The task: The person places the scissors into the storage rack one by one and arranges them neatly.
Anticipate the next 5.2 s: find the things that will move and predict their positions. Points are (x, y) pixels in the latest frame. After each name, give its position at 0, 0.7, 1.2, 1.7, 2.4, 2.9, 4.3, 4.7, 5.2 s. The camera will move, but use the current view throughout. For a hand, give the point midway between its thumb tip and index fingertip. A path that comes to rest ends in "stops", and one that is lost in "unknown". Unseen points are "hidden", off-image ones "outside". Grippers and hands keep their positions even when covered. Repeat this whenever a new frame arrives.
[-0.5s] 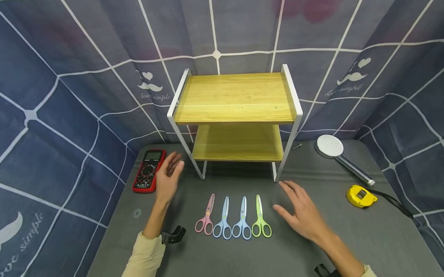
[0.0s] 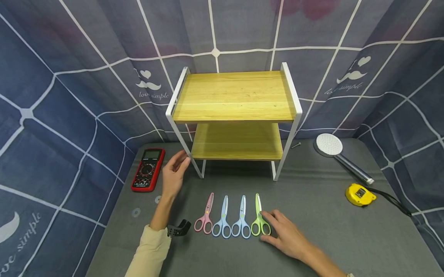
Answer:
green scissors: (259, 218) (260, 218) (260, 221) (260, 220) (252, 182) (224, 134) (196, 106) stops
right hand: (260, 228) (260, 231) (259, 233) (258, 232) (250, 195) (220, 145) (192, 114) (191, 114) (199, 131)

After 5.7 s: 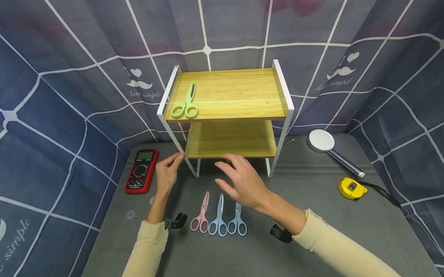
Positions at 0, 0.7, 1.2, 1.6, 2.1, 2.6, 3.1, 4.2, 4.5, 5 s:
light blue scissors: (238, 217) (238, 217) (238, 217) (238, 217) (239, 218) (240, 216) (236, 206) (222, 148) (218, 125) (214, 108)
right hand: (214, 174) (236, 228) (236, 235) (236, 232) (233, 231) (234, 229) (232, 218) (219, 158) (214, 136) (211, 116)

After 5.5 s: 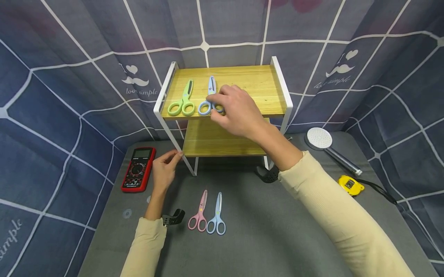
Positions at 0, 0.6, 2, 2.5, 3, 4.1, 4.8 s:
light blue scissors: (217, 216) (217, 216) (217, 216) (217, 216) (218, 216) (220, 220) (227, 201)
right hand: (209, 104) (207, 106) (217, 174) (211, 219) (212, 227) (215, 230) (221, 212)

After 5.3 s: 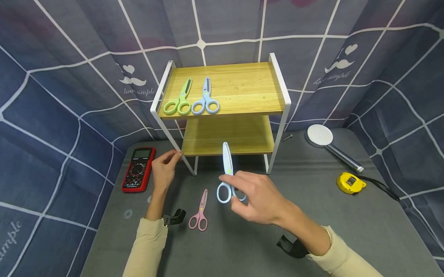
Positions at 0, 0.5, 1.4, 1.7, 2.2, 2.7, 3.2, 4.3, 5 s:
light blue scissors: (230, 178) (232, 149) (235, 116) (235, 115) (235, 113) (235, 107) (233, 102) (232, 97) (232, 97)
right hand: (225, 190) (227, 158) (233, 120) (235, 118) (236, 116) (234, 109) (236, 104) (238, 104) (244, 125)

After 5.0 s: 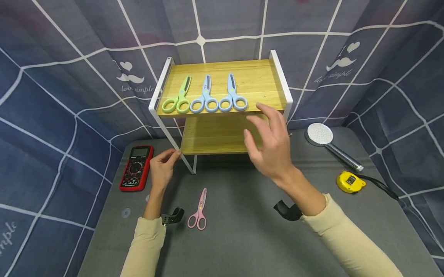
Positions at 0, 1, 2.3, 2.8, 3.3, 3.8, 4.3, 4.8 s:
pink scissors: (199, 211) (199, 212) (205, 216) (213, 202) (231, 185) (249, 163) (267, 102) (264, 92)
right hand: (245, 124) (191, 228) (199, 229) (208, 213) (227, 196) (245, 174) (261, 113) (259, 98)

